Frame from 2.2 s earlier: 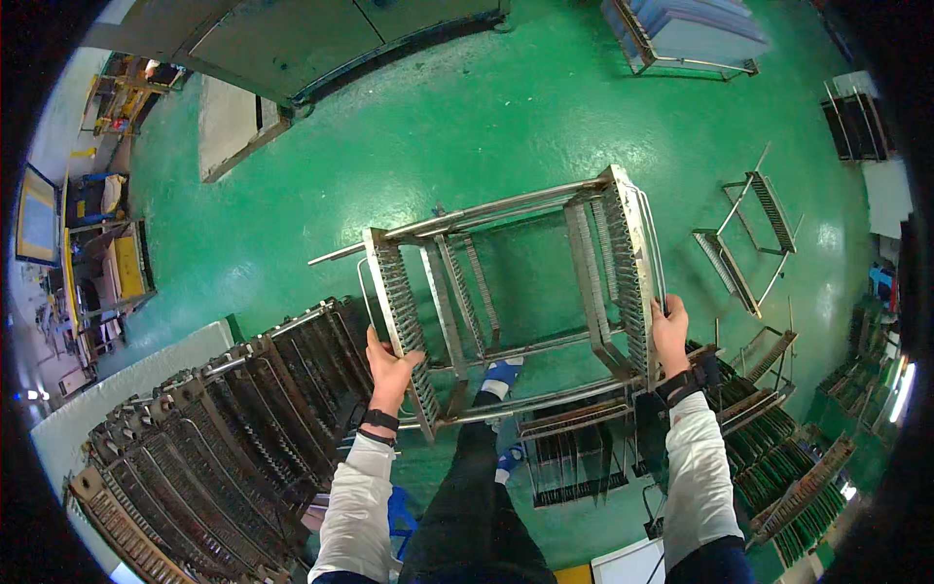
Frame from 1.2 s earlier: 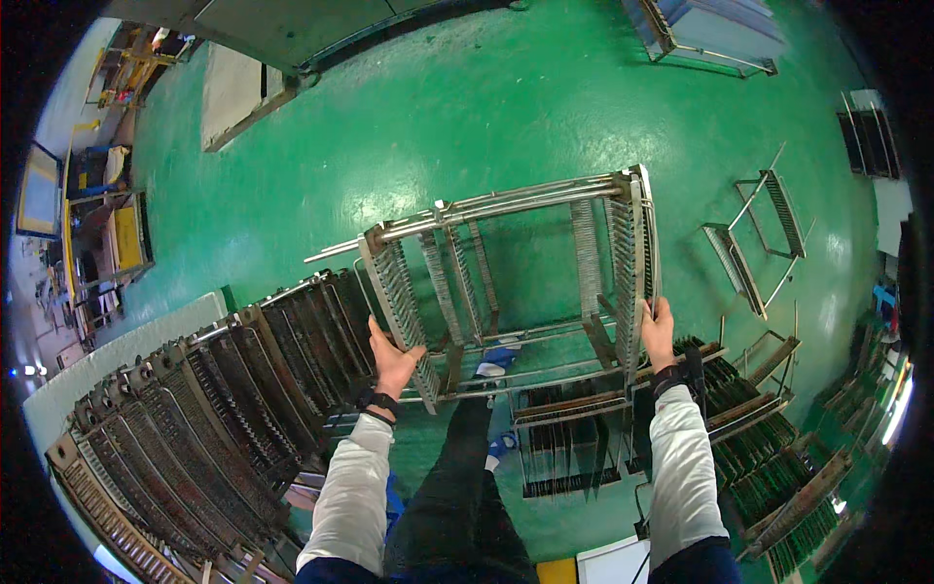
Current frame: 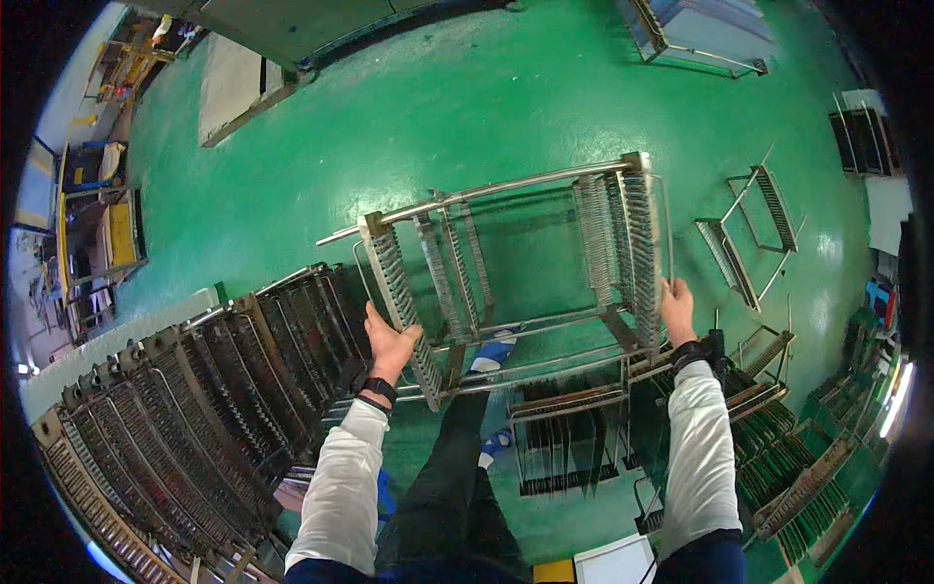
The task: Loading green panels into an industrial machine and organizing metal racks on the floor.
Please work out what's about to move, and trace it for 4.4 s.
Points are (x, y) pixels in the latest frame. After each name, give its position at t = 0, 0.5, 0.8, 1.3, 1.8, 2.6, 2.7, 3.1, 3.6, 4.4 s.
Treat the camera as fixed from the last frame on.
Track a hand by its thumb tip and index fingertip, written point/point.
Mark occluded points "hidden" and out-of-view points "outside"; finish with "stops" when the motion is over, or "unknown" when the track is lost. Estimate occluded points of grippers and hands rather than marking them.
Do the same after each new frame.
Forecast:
empty slotted metal rack: (517, 280) (525, 280) (521, 282) (523, 294) (541, 360) (531, 490) (519, 493) (464, 494) (384, 458) (368, 418)
left hand: (416, 329)/(365, 304) (423, 328)/(372, 299) (417, 332)/(368, 301) (405, 325)/(376, 307) (401, 380)/(359, 339) (412, 511)/(375, 483) (402, 513)/(365, 487) (362, 509)/(331, 485) (307, 481)/(282, 461) (309, 449)/(288, 438)
right hand: (658, 280)/(666, 285) (671, 283)/(677, 280) (669, 288)/(672, 293) (661, 281)/(671, 295) (691, 411)/(686, 418) (635, 546)/(634, 544) (627, 546)/(625, 545) (580, 540)/(580, 540) (487, 506)/(490, 510) (453, 437)/(456, 440)

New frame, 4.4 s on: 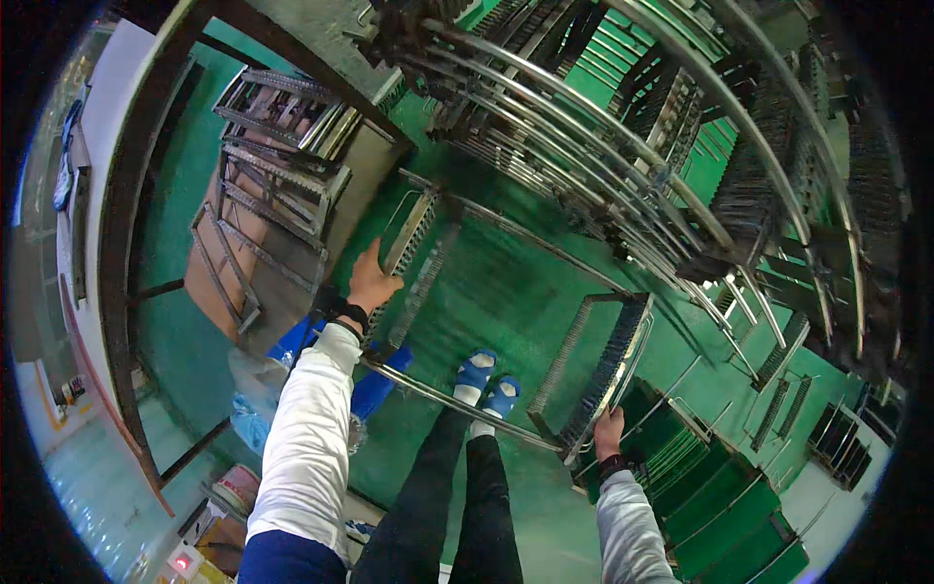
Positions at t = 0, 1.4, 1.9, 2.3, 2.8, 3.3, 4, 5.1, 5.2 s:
empty slotted metal rack: (504, 314) (513, 331) stops
metal rack of green panels: (759, 552) (759, 552) (759, 552) (759, 552) (759, 552) (759, 552) (756, 557) (748, 571) (747, 563)
left hand: (396, 282)/(374, 239) (414, 398)/(411, 371) (476, 412)/(475, 388) (665, 478)/(665, 459) (791, 513)/(791, 500) (821, 532)/(817, 525) (819, 526)/(808, 520) (827, 505)/(810, 513) (829, 497)/(810, 502)
right hand: (605, 405)/(603, 410) (512, 517)/(512, 515) (512, 532)/(513, 531) (567, 561)/(567, 557) outside outside outside outside outside

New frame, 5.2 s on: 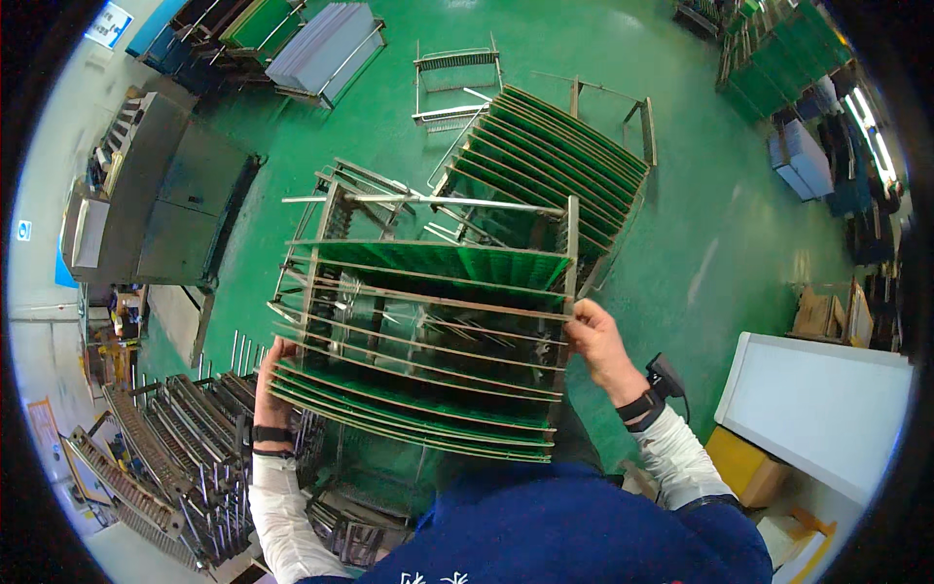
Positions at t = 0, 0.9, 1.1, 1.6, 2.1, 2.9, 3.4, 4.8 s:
metal rack of green panels: (430, 330) (481, 344) (481, 342) (492, 327) stops
metal rack of green panels: (547, 172) (547, 172) (547, 172) (547, 172) (552, 170) (577, 170) (615, 202) (692, 315)
left hand: (277, 335)/(304, 335) (388, 334)/(393, 332) (392, 330)/(395, 328) (387, 213)/(386, 214) (422, 154)/(423, 167) (457, 159)/(452, 174) (521, 163)/(513, 181) (632, 225)/(619, 239)
right hand: (566, 321)/(572, 326) (568, 388)/(566, 377) (564, 384)/(561, 375) (623, 292)/(619, 294) (613, 233)/(612, 239) (640, 234)/(638, 235) (686, 289)/(681, 292) (717, 423)/(716, 415)

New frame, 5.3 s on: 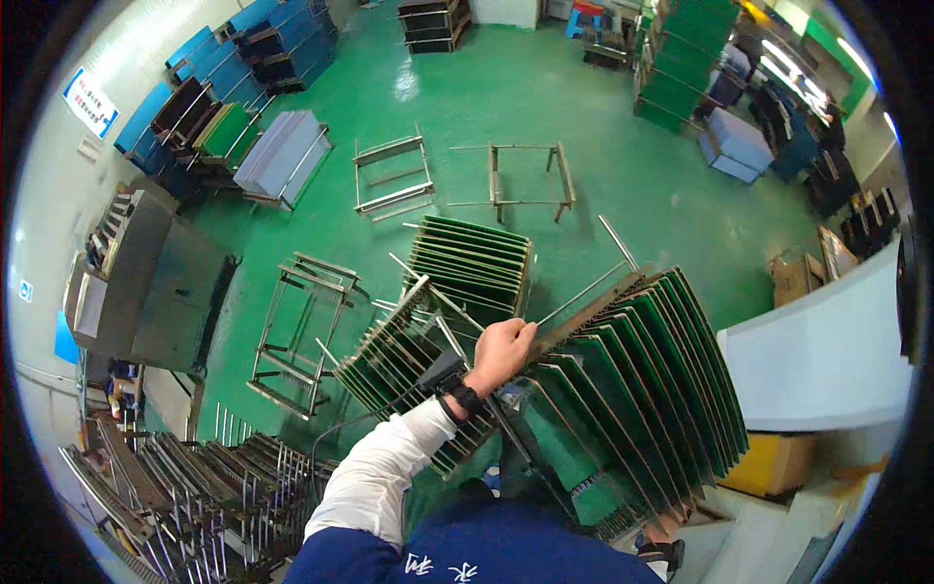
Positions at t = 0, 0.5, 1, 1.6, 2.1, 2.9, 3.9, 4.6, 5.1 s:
metal rack of green panels: (620, 401) (649, 516) (688, 573) (700, 581) (695, 583) (697, 575) stops
left hand: (533, 327)/(524, 340) (579, 447)/(564, 459) (678, 519)/(668, 520) (717, 534)/(708, 534) (716, 534)/(708, 532) (551, 566)/(545, 570) (543, 570)/(539, 574) (593, 554)/(587, 556) (595, 559)/(588, 562)
right hand: (683, 489)/(681, 479) outside/(652, 579) outside outside outside outside unknown

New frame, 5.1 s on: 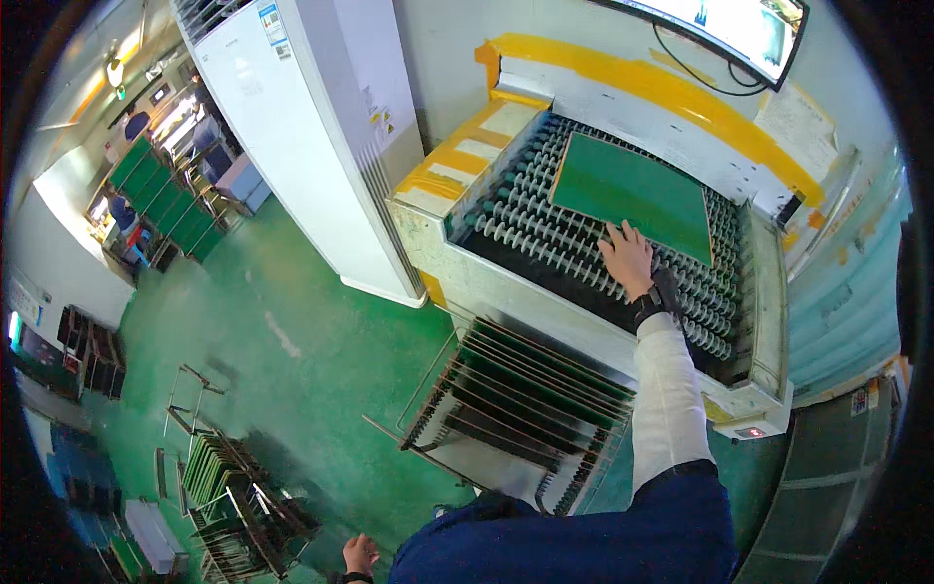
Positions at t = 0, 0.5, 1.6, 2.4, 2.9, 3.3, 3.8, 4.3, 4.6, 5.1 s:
green panel: hidden hidden (473, 440) (586, 361) (646, 260) (640, 235) (642, 223) stops
white and pink paperwork: hidden hidden hidden (80, 348) (80, 348) (80, 348) (80, 348) (114, 375) (135, 377) (226, 387)
stack of blue sheets: hidden hidden hidden hidden (179, 245) (179, 245) (179, 245) (276, 463) (295, 477) (354, 475)
left hand: (363, 535)/(367, 541) (369, 545)/(373, 550) (357, 548)/(363, 551) (360, 516)/(364, 520) (358, 512)/(363, 515) (353, 505)/(358, 509) (231, 455)/(251, 446) (206, 450)/(218, 441) (246, 474)/(250, 462) (296, 414)/(324, 417)
right hand: (603, 245)/(612, 225) (598, 220)/(607, 204) (498, 444)/(504, 439) (671, 375)/(670, 363) (676, 321)/(674, 318) (676, 297)/(670, 293) (338, 358)/(335, 361) (254, 380)/(257, 387) (285, 405)/(292, 396) (396, 427)/(404, 407)

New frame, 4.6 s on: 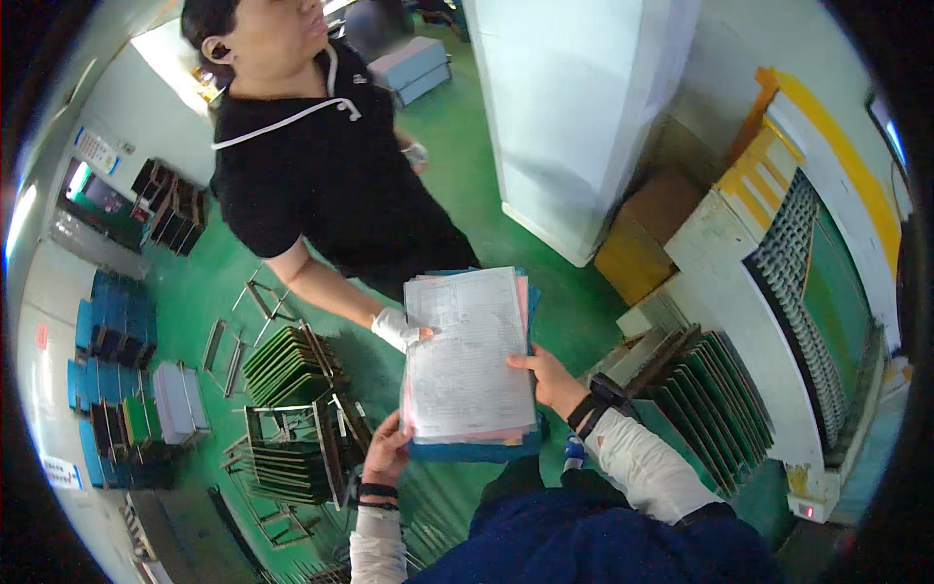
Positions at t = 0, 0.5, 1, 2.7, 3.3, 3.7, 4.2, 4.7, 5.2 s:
white and pink paperwork: (467, 355) (711, 404) (748, 558) outside outside outside outside outside outside
stack of blue sheets: (471, 438) (562, 453) (591, 515) outside outside outside outside outside outside
left hand: (413, 428)/(414, 409) (540, 378)/(558, 383) (642, 474)/(644, 468) outside outside outside outside outside outside
right hand: (511, 357)/(508, 343) (652, 419)/(654, 397) (691, 531)/(696, 512) outside outside outside outside outside outside

